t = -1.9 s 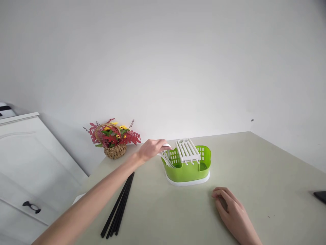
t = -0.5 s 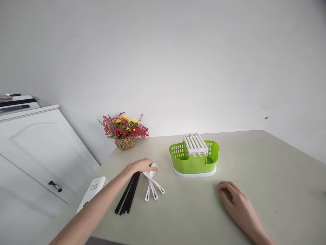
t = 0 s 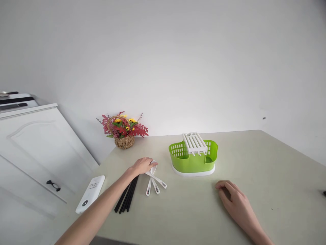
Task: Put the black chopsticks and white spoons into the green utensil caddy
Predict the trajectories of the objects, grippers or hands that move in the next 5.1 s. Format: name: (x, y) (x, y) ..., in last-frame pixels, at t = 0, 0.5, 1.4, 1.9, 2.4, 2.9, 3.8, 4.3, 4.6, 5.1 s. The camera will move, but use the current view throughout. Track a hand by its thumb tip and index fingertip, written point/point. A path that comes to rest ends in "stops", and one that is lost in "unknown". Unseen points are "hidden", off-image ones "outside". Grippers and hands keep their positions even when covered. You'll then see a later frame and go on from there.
green utensil caddy: (194, 157) (194, 157) (194, 157) (190, 154) (181, 149) (162, 145) (147, 146) stops
bunch of black chopsticks: (129, 191) (129, 191) (129, 191) (129, 191) (129, 191) (129, 191) (129, 191) (130, 189) (129, 189) (126, 181)
left hand: (157, 163)/(152, 168) (152, 160)/(149, 162) (219, 150)/(203, 133) (210, 149)/(201, 133) (192, 143)/(189, 132) (166, 136)/(167, 128) (125, 158)/(126, 155) (134, 188)/(127, 188) (131, 189)/(129, 188) (122, 189)/(125, 186)

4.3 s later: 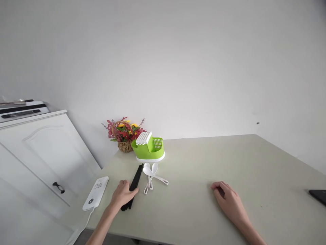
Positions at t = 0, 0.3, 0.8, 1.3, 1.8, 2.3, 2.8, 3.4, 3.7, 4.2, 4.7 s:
bunch of black chopsticks: (133, 186) (132, 185) (130, 178) (129, 171) (164, 169) (184, 173) (185, 172) (192, 170) (190, 171) (188, 174) (187, 179)
left hand: (136, 187)/(130, 187) (134, 188)/(131, 187) (126, 188)/(128, 185) (129, 179)/(131, 180) (172, 171)/(166, 184) (192, 175)/(184, 188) (192, 176)/(185, 188) (196, 179)/(192, 192) (195, 184)/(195, 190) (190, 198)/(187, 179) (191, 204)/(188, 184)
right hand: (216, 189)/(212, 190) (215, 189)/(213, 190) (215, 189)/(213, 190) (216, 189)/(213, 190) (216, 189)/(212, 190) (215, 188)/(212, 189) (214, 186)/(211, 188) (188, 166)/(187, 171) (187, 160)/(188, 170) (185, 166)/(185, 171) (185, 174)/(187, 176)

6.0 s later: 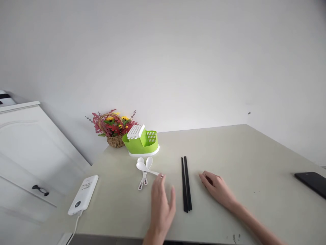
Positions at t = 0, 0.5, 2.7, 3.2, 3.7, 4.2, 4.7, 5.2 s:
bunch of white spoons: (146, 171) (147, 167) (207, 169) (211, 173) (212, 171) (215, 173) (215, 173) (215, 177)
left hand: (171, 189)/(166, 175) (152, 166)/(138, 164) (210, 171)/(209, 175) unknown
right hand: (200, 174)/(208, 185) (204, 177)/(213, 187) (206, 153)/(203, 158) (209, 153)/(209, 162) (216, 152)/(212, 161) (215, 152)/(208, 155) (211, 152)/(208, 160) (209, 155)/(206, 161)

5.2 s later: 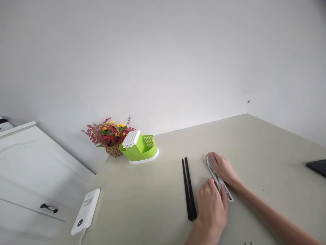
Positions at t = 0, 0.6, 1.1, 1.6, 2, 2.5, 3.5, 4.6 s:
green utensil caddy: (140, 148) (140, 148) (140, 148) (140, 148) (143, 147) (176, 139) (193, 139) (193, 139)
left hand: (221, 187)/(219, 188) (223, 192)/(217, 182) (214, 191)/(205, 176) (129, 143)/(128, 138) (137, 142)/(136, 136) (179, 133)/(177, 126) (180, 167)/(179, 169) (171, 182)/(172, 185)
right hand: (209, 154)/(208, 161) (220, 158)/(216, 157) (236, 171)/(231, 166) (236, 172)/(231, 167) (236, 172)/(231, 167) (236, 172)/(231, 168) stops

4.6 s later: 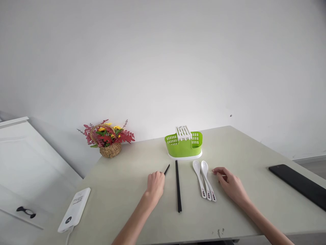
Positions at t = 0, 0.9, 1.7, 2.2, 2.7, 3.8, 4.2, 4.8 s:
pair of black chopsticks: (166, 171) (156, 161) (161, 163) (161, 162) (160, 142) (175, 133) stops
left hand: (162, 183)/(163, 185) (157, 164)/(157, 162) (159, 165)/(161, 164) (161, 169)/(165, 168) (163, 172)/(166, 177) (161, 168)/(163, 177) stops
right hand: (217, 174)/(214, 173) (218, 175)/(215, 173) (166, 152)/(164, 148) (152, 149)/(158, 155) (157, 129)/(164, 134) (171, 127)/(177, 124) (171, 134)/(173, 132) unknown

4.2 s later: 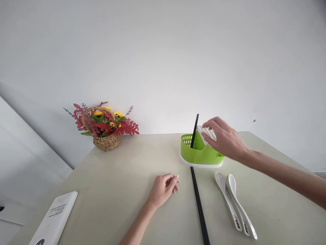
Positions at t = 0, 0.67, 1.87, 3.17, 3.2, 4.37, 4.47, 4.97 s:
pair of black chopsticks: hidden hidden (190, 201) (178, 201) (178, 201) (184, 175) (179, 153) (191, 124)
left hand: (179, 177)/(179, 187) (179, 176)/(180, 186) (177, 174)/(180, 179) (175, 176)/(175, 182) (175, 176)/(174, 182) (174, 151)/(172, 152) (169, 133)/(165, 134) (194, 112)/(188, 114)

